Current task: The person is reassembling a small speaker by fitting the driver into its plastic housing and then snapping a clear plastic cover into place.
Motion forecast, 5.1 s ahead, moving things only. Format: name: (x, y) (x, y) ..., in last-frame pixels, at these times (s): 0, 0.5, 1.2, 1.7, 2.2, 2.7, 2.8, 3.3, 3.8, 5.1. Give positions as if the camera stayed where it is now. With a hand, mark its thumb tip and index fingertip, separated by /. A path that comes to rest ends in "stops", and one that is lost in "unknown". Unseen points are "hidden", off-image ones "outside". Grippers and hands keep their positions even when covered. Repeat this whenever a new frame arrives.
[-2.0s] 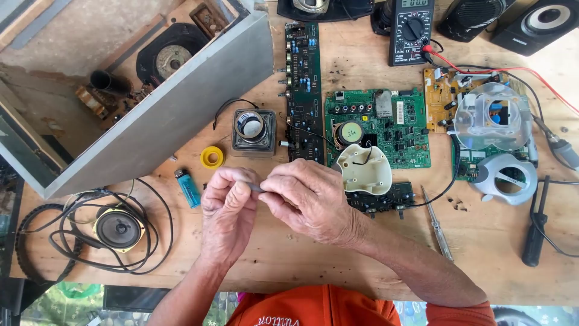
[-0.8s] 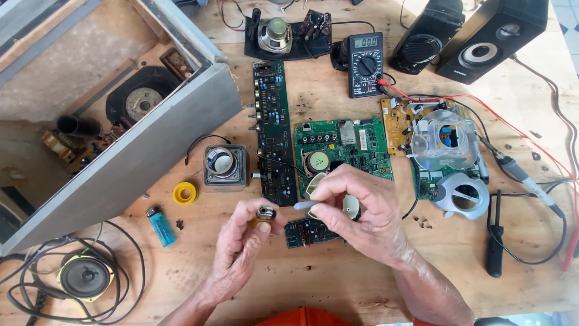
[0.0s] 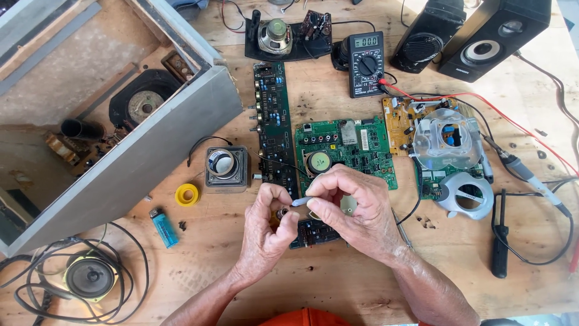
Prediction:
short grey glue stick: (302, 201) (291, 202) (290, 200) (290, 197) (289, 199) (343, 177) (340, 178) (332, 192) (342, 198) (307, 209)
yellow lighter: (280, 216) (277, 212) (276, 211) (277, 211) (276, 213) (216, 228) (207, 230) (198, 232) stops
silver and cream plastic speaker housing: (332, 197) (332, 197) (332, 197) (332, 197) (332, 197) (332, 197) (332, 197) (332, 197) (331, 195) (293, 212)
left hand: (295, 211)/(288, 208) (293, 213)/(283, 205) (291, 211)/(283, 204) (292, 211)/(284, 206) (292, 212)/(282, 206) (228, 225)/(215, 216) (222, 226)/(201, 214) (305, 234)/(291, 192) (329, 226)/(318, 170) (286, 234)/(293, 179)
right hand: (307, 200)/(311, 200) (297, 201)/(300, 200) (297, 198)/(298, 198) (298, 194)/(301, 193) (295, 194)/(299, 200) (350, 181)/(353, 171) (348, 181)/(353, 171) (339, 190)/(343, 186) (349, 197)/(343, 193) (315, 204)/(309, 203)

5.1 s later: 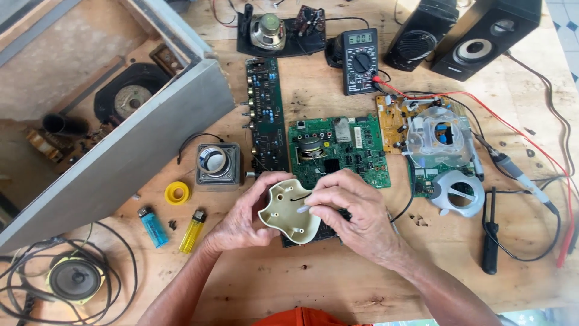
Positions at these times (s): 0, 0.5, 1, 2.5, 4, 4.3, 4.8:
short grey glue stick: (305, 208) (281, 207) (283, 215) (293, 221) (284, 222) stops
silver and cream plastic speaker housing: (289, 211) (285, 212) (282, 214) (284, 210) (278, 221) stops
left hand: (282, 234)/(290, 177) (280, 240)/(289, 178) (279, 240)/(288, 179) (292, 230)/(284, 182) (280, 244)/(288, 190) (282, 246)/(281, 197) (283, 246)/(284, 199)
right hand: (312, 203)/(307, 202) (288, 203)/(284, 200) (284, 215)/(287, 212) (299, 225)/(294, 219) (290, 217)/(287, 220) (293, 214)/(288, 220) (291, 220)/(298, 220)

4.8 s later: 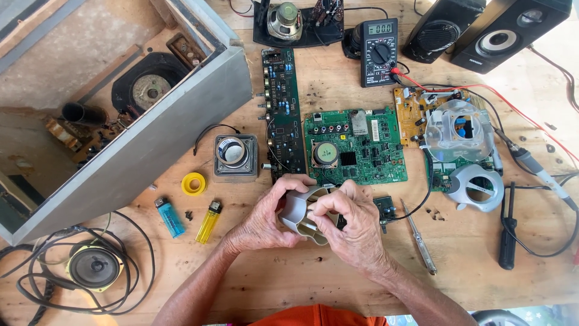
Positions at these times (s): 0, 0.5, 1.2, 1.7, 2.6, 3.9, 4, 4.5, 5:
left hand: (305, 237)/(307, 191) (303, 234)/(298, 185) stops
right hand: (312, 212)/(320, 213) (314, 217)/(315, 218) (305, 223)/(314, 223) (311, 218)/(314, 224) (315, 219)/(317, 223) (315, 213)/(321, 211) (313, 219)/(318, 216) stops

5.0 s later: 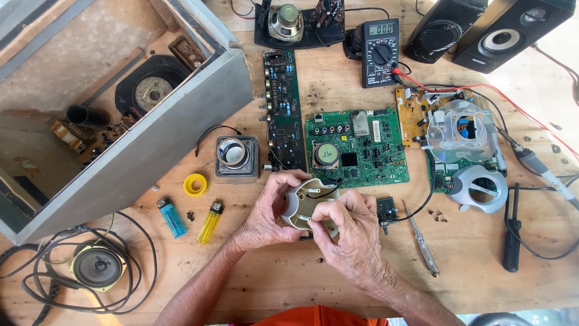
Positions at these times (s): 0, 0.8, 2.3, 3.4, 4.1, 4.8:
silver and cream plastic speaker housing: (310, 206) (309, 208) (316, 229) (312, 232) (304, 206) (309, 203)
left hand: (308, 234)/(299, 185) (307, 234)/(298, 185) (310, 243)/(314, 217) (312, 239)/(320, 217) (299, 232)/(291, 183) (307, 232)/(297, 185)
right hand: (314, 219)/(317, 219) (319, 218)/(323, 214) (205, 196)/(202, 201) (180, 194)/(179, 199) (320, 217)/(328, 215) (321, 218)/(309, 210)

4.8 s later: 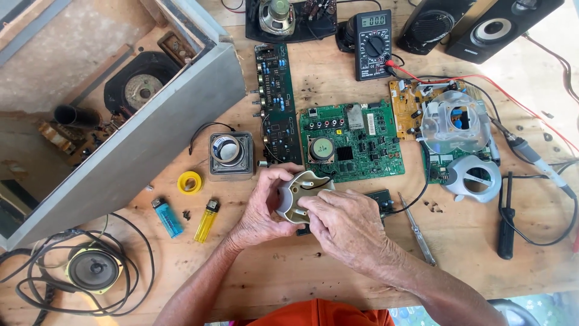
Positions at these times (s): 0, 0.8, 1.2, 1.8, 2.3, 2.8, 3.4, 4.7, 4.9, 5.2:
left hand: (302, 225)/(292, 178) (311, 228)/(293, 180) (313, 228)/(295, 182) (315, 225)/(296, 182) (316, 223)/(295, 184) (310, 219)/(299, 188) (315, 217)/(300, 194) (309, 218)/(291, 195) (308, 222)/(291, 195) (309, 215)/(289, 196)
right hand: (316, 211)/(304, 204) (308, 211)/(304, 204) (304, 211)/(304, 208) (304, 211)/(306, 210) (309, 222)/(310, 215) (305, 214)/(304, 215) (305, 215)/(307, 225) (310, 220)/(302, 213) (311, 219)/(302, 214) (307, 224)/(311, 215)

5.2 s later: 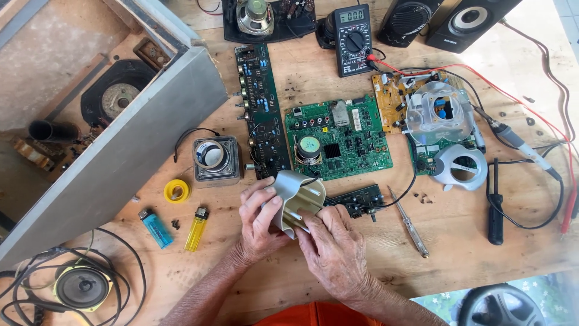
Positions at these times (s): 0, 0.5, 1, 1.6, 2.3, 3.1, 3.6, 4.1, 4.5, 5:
left hand: (300, 216)/(278, 199) (299, 215)/(279, 199) (301, 213)/(282, 197) (301, 213)/(282, 198) (298, 215)/(280, 200) (300, 214)/(280, 199) (299, 218)/(272, 207) (299, 221)/(278, 205) (304, 219)/(272, 198) (311, 221)/(276, 184)
right hand: (298, 225)/(301, 216) (300, 222)/(303, 222) (302, 219)/(294, 217) (301, 218)/(291, 219) (297, 221)/(291, 220) (298, 218)/(289, 219) (299, 229)/(294, 216) (302, 225)/(298, 224) (307, 233)/(298, 221) (325, 229)/(311, 208)

